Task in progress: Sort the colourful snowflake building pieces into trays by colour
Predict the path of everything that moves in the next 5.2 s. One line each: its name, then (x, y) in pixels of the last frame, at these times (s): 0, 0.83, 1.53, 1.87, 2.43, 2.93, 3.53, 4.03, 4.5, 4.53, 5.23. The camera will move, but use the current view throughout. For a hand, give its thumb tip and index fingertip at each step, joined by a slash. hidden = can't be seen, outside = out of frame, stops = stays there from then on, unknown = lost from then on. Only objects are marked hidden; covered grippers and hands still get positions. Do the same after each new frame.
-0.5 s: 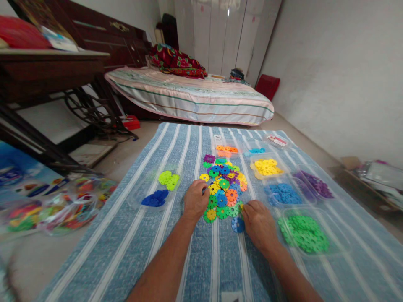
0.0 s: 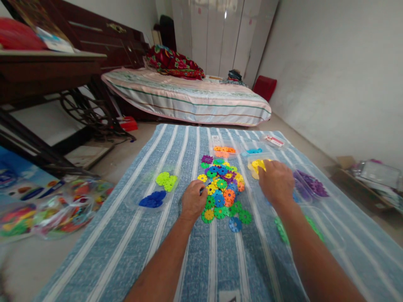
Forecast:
green snowflake piece: (245, 217) (255, 222) hidden hidden hidden hidden hidden hidden hidden hidden hidden
blue snowflake piece: (235, 225) (235, 225) (235, 225) (236, 229) (268, 205) hidden hidden hidden hidden hidden hidden
green snowflake piece: (232, 211) (232, 211) (232, 211) (232, 211) (232, 211) (230, 212) (308, 227) hidden hidden hidden hidden
right hand: (257, 171)/(258, 172) (260, 218)/(258, 222) (243, 228)/(244, 221) (237, 230)/(236, 226) (262, 200)/(261, 197) (228, 213)/(230, 214) (296, 218)/(298, 216) (221, 217)/(221, 214) (225, 214)/(219, 211) (226, 213)/(220, 211) (246, 217)/(245, 214)

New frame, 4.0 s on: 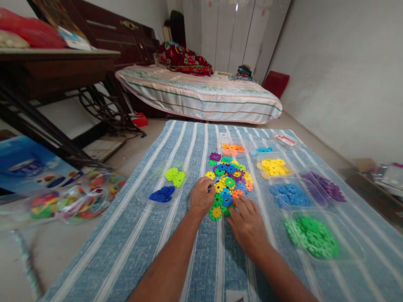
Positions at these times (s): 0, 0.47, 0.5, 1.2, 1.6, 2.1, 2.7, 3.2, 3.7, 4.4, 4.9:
orange snowflake piece: (238, 195) (238, 195) (238, 195) (238, 195) (239, 195) (238, 158) hidden hidden hidden hidden hidden
blue snowflake piece: hidden hidden hidden hidden hidden (238, 194) (239, 195) (240, 195) (271, 197) hidden hidden
blue snowflake piece: hidden hidden hidden hidden hidden hidden hidden hidden (235, 203) (236, 199) (275, 198)
left hand: (212, 187)/(215, 188) (212, 187)/(215, 187) (212, 187)/(215, 187) (213, 186)/(215, 186) (226, 193)/(227, 188) (225, 195)/(227, 189) (224, 194)/(228, 189) (223, 192)/(226, 189) (223, 193)/(227, 190) (223, 192)/(226, 189) (228, 195)/(229, 192)
right hand: (229, 215)/(229, 212) (233, 212)/(227, 209) (234, 211)/(228, 208) (255, 217)/(254, 213) (239, 197)/(241, 197) (243, 157)/(241, 162) (245, 195)/(245, 196) (242, 195)/(244, 196) (266, 192)/(266, 190) (239, 201)/(240, 203) (270, 192)/(268, 190)

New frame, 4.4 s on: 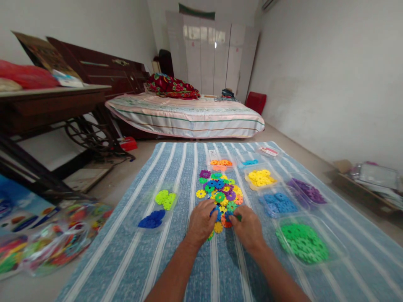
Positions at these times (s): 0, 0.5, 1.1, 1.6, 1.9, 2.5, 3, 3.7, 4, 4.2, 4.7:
blue snowflake piece: (229, 216) (263, 209) hidden hidden hidden hidden hidden hidden hidden hidden hidden
orange snowflake piece: (227, 222) (227, 222) (227, 220) (223, 169) hidden hidden hidden hidden hidden hidden hidden
left hand: (216, 210)/(218, 207) (221, 213)/(222, 209) (227, 220)/(227, 220) (220, 166)/(220, 168) (220, 167)/(220, 168) (220, 202)/(219, 202) (210, 192)/(210, 198) (202, 199)/(203, 205) (202, 200)/(203, 206) (203, 199)/(204, 206) (272, 204)/(275, 201)
right hand: (232, 217)/(233, 219) (258, 204)/(257, 202) (243, 210)/(240, 212) (243, 208)/(239, 212) (244, 208)/(240, 211) (244, 209)/(239, 211) (244, 209)/(240, 211) (244, 209)/(240, 211) (244, 210)/(240, 212) (244, 209)/(240, 211) (245, 208)/(240, 207)

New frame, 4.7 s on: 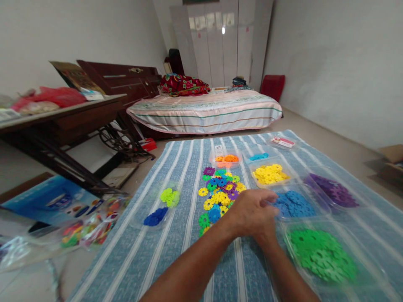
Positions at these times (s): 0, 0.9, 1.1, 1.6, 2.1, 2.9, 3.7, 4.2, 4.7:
yellow snowflake piece: hidden hidden hidden hidden (221, 197) (221, 197) (221, 197) (229, 197) (263, 173)
left hand: (273, 210)/(279, 204) (214, 222)/(215, 216) (214, 214)/(214, 218) (227, 192)/(228, 195) (214, 215)/(213, 209) (247, 151)/(244, 149) (220, 200)/(220, 196) (229, 198)/(228, 199) (259, 172)/(260, 165)

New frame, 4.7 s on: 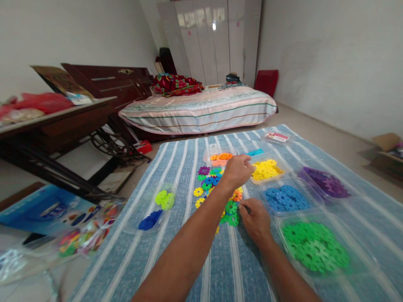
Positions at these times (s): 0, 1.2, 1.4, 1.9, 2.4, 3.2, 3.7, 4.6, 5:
green snowflake piece: (231, 207) (284, 229) hidden hidden hidden hidden hidden hidden hidden
yellow snowflake piece: hidden hidden hidden (220, 209) (246, 173) hidden hidden hidden hidden
left hand: (252, 169)/(252, 161) (260, 205)/(258, 199) (231, 200)/(232, 202) (219, 214)/(219, 209) (244, 175)/(242, 171) (214, 232)/(213, 227) (221, 217)/(221, 217) (202, 239)/(202, 237) (204, 236)/(202, 238)

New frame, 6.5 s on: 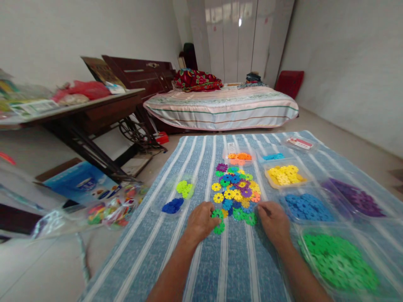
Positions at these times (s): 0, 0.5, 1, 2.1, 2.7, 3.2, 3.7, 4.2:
green snowflake piece: (217, 216) (256, 216) hidden hidden hidden hidden hidden hidden
left hand: (215, 220)/(214, 217) (255, 215)/(250, 213) (216, 223)/(216, 223) (276, 233)/(278, 235) (223, 205)/(224, 206) (220, 198)/(221, 198) (222, 196)/(221, 195) (222, 196)/(222, 195)

